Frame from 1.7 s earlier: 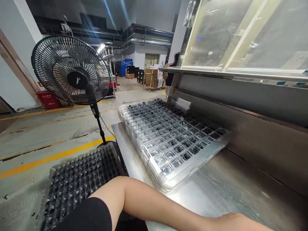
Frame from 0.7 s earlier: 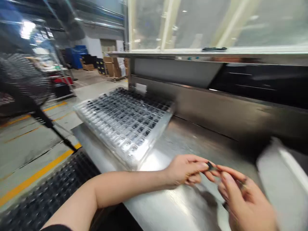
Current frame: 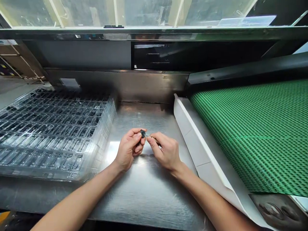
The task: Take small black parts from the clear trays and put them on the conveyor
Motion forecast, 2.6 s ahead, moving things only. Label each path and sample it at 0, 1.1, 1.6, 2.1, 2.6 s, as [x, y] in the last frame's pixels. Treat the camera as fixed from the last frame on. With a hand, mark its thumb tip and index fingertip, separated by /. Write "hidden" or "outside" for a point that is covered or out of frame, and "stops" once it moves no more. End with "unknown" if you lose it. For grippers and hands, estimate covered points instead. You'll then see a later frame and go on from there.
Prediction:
slim metal trimming knife: [151, 137] [153, 138] [158, 138] stops

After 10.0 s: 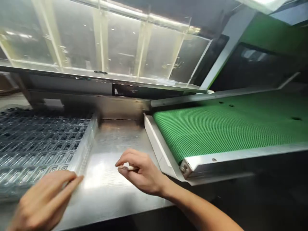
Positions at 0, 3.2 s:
slim metal trimming knife: [129, 168] [175, 127]
left hand: [64, 188]/[79, 181] [149, 146]/[149, 153]
right hand: [121, 165]/[117, 167] [176, 128]/[179, 126]

